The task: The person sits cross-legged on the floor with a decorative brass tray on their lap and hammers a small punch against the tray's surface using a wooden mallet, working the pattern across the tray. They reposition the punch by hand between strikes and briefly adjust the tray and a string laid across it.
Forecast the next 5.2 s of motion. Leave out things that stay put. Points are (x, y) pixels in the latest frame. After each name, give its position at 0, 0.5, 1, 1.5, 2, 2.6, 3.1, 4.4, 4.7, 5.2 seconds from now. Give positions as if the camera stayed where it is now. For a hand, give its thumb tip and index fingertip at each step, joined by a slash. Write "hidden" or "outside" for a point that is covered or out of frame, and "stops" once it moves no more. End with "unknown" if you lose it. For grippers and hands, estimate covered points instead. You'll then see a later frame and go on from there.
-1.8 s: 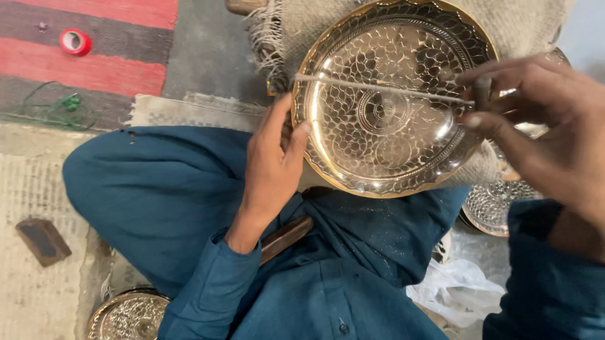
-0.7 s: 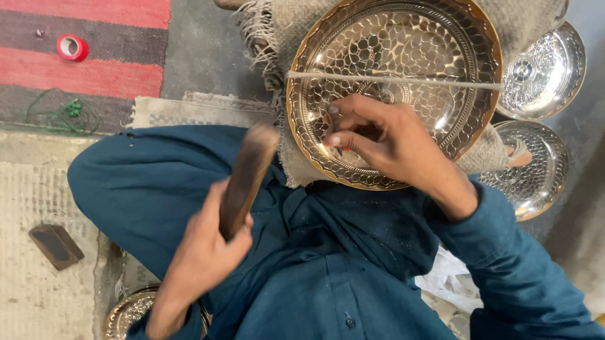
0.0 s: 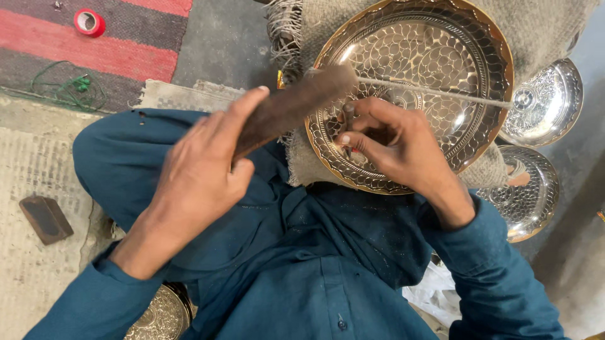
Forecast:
wooden mallet stick: (265, 125) (257, 126) (253, 126) (260, 120) (259, 99) (263, 114) (263, 138) (266, 128) (268, 117) (260, 118)
left hand: (243, 159)/(260, 88) (243, 154)/(261, 90) (239, 151)/(258, 90) (239, 145)/(253, 77) (237, 146)/(256, 82) (228, 144)/(251, 79) (247, 182)/(247, 118) (237, 151)/(259, 93) (242, 148)/(254, 87) (236, 147)/(259, 85)
right hand: (347, 138)/(346, 120) (350, 139)/(346, 125) (354, 139)/(343, 121) (355, 141)/(341, 116) (351, 143)/(339, 116) (342, 141)/(333, 118) (348, 147)/(343, 127) (346, 143)/(339, 125) (344, 146)/(338, 126) (349, 141)/(343, 122)

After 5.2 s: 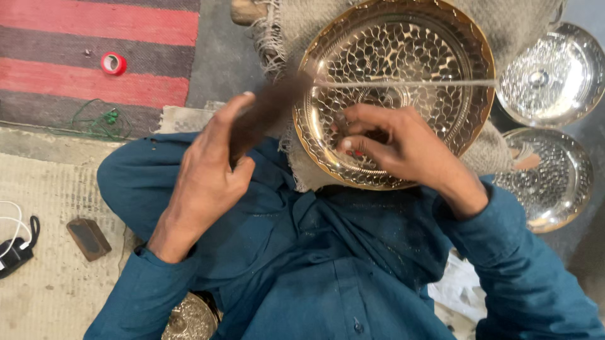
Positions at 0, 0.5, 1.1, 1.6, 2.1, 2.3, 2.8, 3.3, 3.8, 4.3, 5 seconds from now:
wooden mallet stick: (251, 128) (265, 134) (248, 141) (250, 160) (253, 186) (258, 177) (263, 169) (257, 163) (247, 164) (265, 162) (261, 176)
small metal punch: (341, 128) (341, 130) (329, 129) (327, 128) (326, 133) stops
left hand: (241, 158)/(254, 98) (239, 161)/(253, 105) (250, 181)/(236, 125) (234, 186)/(234, 132) (270, 215)/(247, 171) (260, 206)/(239, 161) (253, 195)/(242, 147) (251, 192)/(229, 144) (246, 187)/(239, 140) (250, 187)/(245, 139) (273, 204)/(249, 162)
right hand: (349, 141)/(341, 124) (345, 141)/(334, 129) (333, 145)/(322, 121) (331, 148)/(318, 130) (334, 154)/(315, 124) (332, 155)/(315, 130) (330, 155)/(314, 130) (331, 156)/(315, 133) (333, 155)/(313, 134) (337, 153)/(317, 136) (334, 157)/(313, 139)

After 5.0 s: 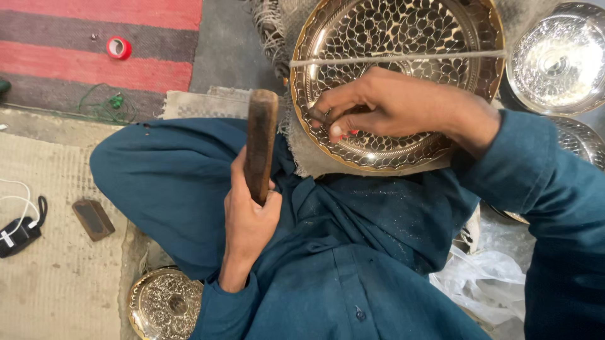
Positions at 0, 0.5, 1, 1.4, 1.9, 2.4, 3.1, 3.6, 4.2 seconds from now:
wooden mallet stick: (259, 159) (262, 164) (245, 184) (264, 257) (272, 241) (283, 221) (268, 234) (259, 149) (256, 91)
small metal punch: (323, 118) (320, 126) (388, 71) (572, 47) (526, 56) (529, 70) (353, 110) (342, 112) (346, 105)
white string: (397, 58) (397, 58) (397, 58) (397, 58) (395, 64) (404, 71) (400, 67) stops
left hand: (272, 189)/(249, 146) (254, 189)/(230, 142) (250, 215)/(237, 174) (250, 245)/(250, 226) (342, 164)/(322, 158) (303, 79)/(303, 61) (262, 254)/(257, 227) (262, 186)/(257, 142) (252, 142)/(250, 69)
right hand: (333, 140)/(313, 121) (329, 145)/(308, 127) (402, 75)/(394, 65) (558, 56)/(561, 30) (526, 69)/(525, 49) (531, 77)/(535, 59) (351, 132)/(346, 114) (343, 129)/(339, 101) (346, 123)/(343, 97)

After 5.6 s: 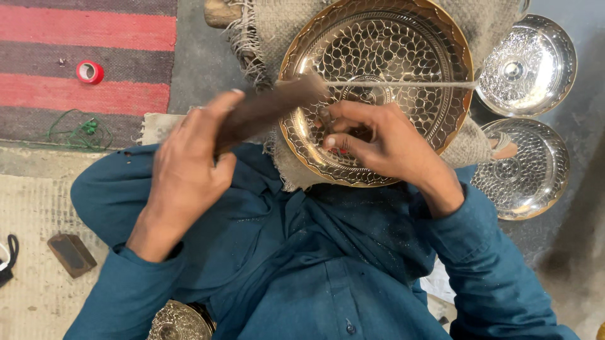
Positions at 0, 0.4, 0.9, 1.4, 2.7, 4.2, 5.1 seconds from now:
wooden mallet stick: (248, 121) (242, 110) (251, 116) (241, 131) (249, 129) (255, 133) (243, 139)
left hand: (228, 151)/(235, 92) (228, 153)/(238, 93) (237, 162)/(233, 95) (217, 163)/(226, 100) (237, 164)/(234, 102) (235, 165)/(239, 108) (224, 171)/(226, 115)
right hand: (331, 141)/(323, 127) (333, 139)/(320, 119) (336, 134)/(323, 109) (331, 136)/(321, 116) (333, 145)/(327, 123) (335, 142)/(325, 122) (333, 139)/(321, 124)

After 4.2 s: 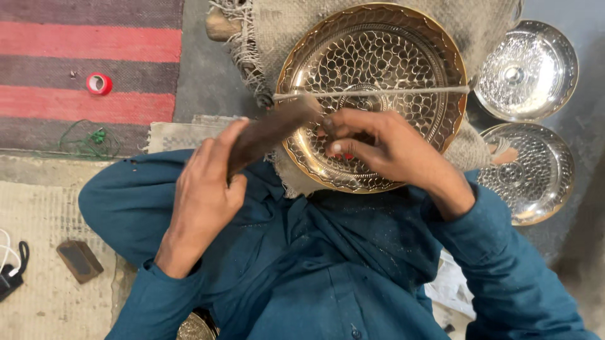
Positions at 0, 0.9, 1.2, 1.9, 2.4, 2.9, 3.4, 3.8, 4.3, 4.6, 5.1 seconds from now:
wooden mallet stick: (255, 142) (245, 148) (252, 157) (250, 170) (259, 190) (258, 175) (253, 169) (259, 170) (256, 169) (257, 170) (234, 171)
small metal punch: (331, 131) (333, 128) (334, 135) (330, 132) (322, 141) stops
left hand: (237, 172)/(241, 117) (227, 178)/(228, 123) (245, 194)/(237, 142) (231, 200)/(228, 150) (273, 222)/(251, 179) (257, 202)/(234, 154) (245, 200)/(240, 149) (244, 193)/(238, 146) (242, 187)/(228, 141) (243, 187)/(236, 140) (247, 183)/(230, 137)
right hand: (335, 149)/(325, 130) (333, 146)/(321, 131) (335, 155)/(329, 135) (333, 151)/(322, 137) (332, 161)/(315, 143) (328, 159)/(314, 137) (329, 160)/(318, 141) (331, 159)/(319, 142) stops

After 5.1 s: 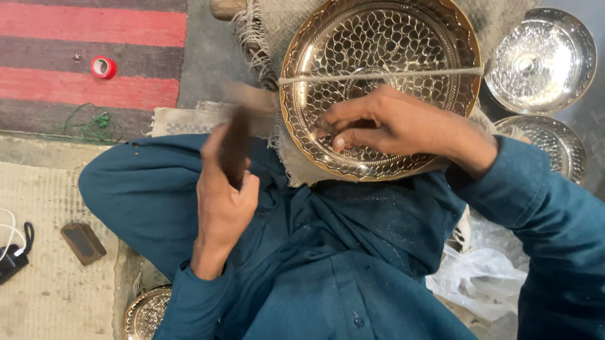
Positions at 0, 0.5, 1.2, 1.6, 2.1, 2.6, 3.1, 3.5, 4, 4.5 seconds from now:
wooden mallet stick: (234, 151) (254, 156) (234, 167) (258, 168) (239, 236) (269, 262) stops
small metal punch: (327, 127) (322, 127) (316, 134) (320, 129) (372, 124) hidden hidden hidden (543, 84) (356, 122)
left hand: (249, 170)/(232, 121) (267, 190)/(244, 144) (248, 194)/(237, 147) (247, 196)/(233, 152) (239, 264)/(229, 221) (255, 222)/(258, 204) (327, 162)/(309, 155) (286, 111)/(281, 101) (277, 160)/(276, 150) (261, 283)/(253, 255)
right hand: (339, 146)/(321, 128) (334, 147)/(310, 126) (327, 154)/(309, 137) (331, 144)/(312, 129) (368, 138)/(387, 120) (454, 82)/(462, 70) (478, 94)/(482, 70) (476, 82)/(475, 69) (525, 96)/(528, 94) (359, 138)/(351, 124)

